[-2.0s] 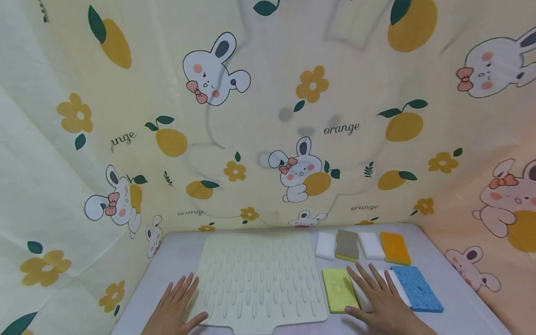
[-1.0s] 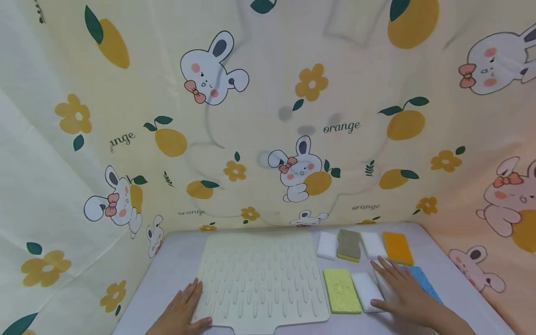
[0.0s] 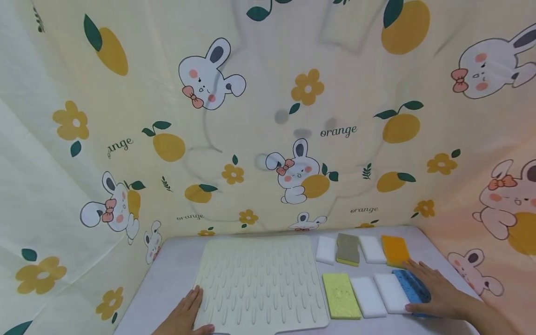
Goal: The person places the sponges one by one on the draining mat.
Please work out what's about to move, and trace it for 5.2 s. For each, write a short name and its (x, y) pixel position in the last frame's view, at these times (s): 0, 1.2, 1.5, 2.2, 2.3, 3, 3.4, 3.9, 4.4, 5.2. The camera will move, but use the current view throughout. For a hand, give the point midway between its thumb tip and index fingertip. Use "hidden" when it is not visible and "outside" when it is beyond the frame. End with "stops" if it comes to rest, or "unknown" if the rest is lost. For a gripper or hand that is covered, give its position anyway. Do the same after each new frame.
blue sponge: (414, 289) (414, 289) (415, 290) (418, 284) (415, 281) (387, 267) (370, 262) (347, 256) (325, 254) (299, 251)
right hand: (407, 284) (415, 294) (415, 293) (420, 284) (417, 279) (389, 266) (371, 263) (349, 258) (328, 255) (303, 252)

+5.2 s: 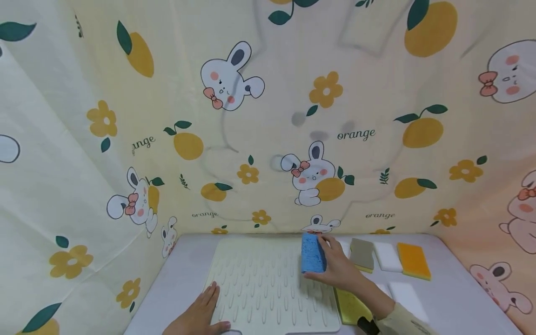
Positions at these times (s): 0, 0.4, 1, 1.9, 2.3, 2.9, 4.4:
blue sponge: (313, 253) (299, 253) (280, 252) (254, 255) (246, 250) (239, 251) (230, 250)
right hand: (316, 254) (302, 254) (284, 254) (258, 255) (252, 251) (244, 250) (236, 250)

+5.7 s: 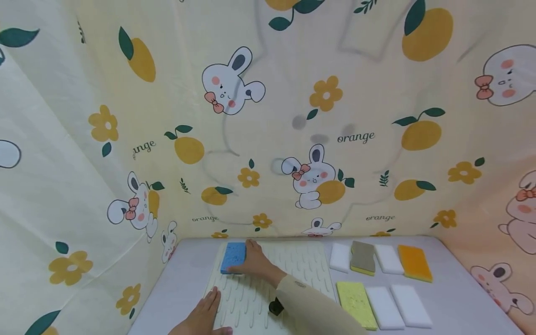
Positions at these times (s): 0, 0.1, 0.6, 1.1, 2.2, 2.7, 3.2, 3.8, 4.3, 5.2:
right hand: (243, 253) (245, 253) (256, 251) (275, 251) (330, 254) (354, 258) (377, 257) (404, 255) (411, 255) (414, 258)

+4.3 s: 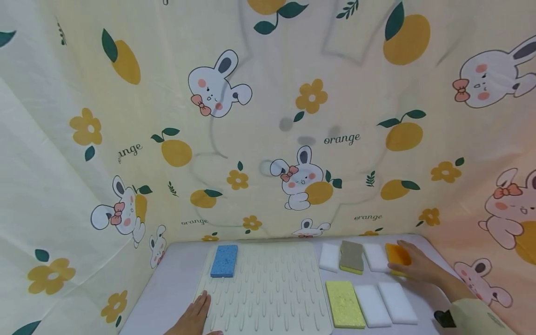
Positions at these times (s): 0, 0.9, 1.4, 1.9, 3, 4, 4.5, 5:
orange and yellow sponge: (399, 257) (399, 257) (400, 259) (400, 257) (392, 248) (348, 248) (332, 248) (319, 249)
right hand: (398, 253) (400, 256) (403, 260) (401, 258) (395, 249) (352, 249) (336, 248) (324, 249)

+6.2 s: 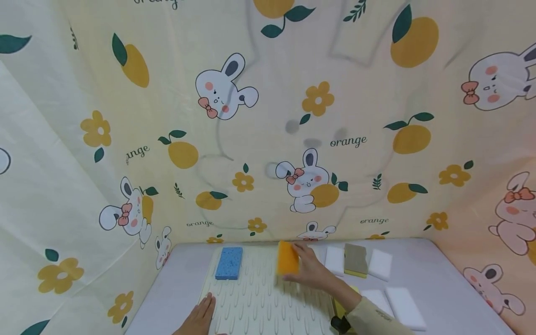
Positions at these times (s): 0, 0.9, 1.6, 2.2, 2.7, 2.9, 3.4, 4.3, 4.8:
orange and yellow sponge: (288, 260) (270, 261) (260, 262) (256, 262) stops
right hand: (292, 260) (273, 261) (264, 261) (260, 261) (259, 262) (259, 262) (259, 260) (276, 255) (294, 256)

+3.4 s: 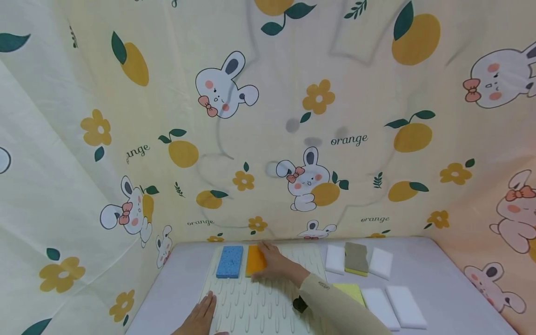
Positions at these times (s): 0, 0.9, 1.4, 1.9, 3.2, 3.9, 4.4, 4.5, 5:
right hand: (260, 259) (276, 254) (294, 255) (318, 257) (377, 258) (383, 262) (385, 262) (385, 262) (388, 256)

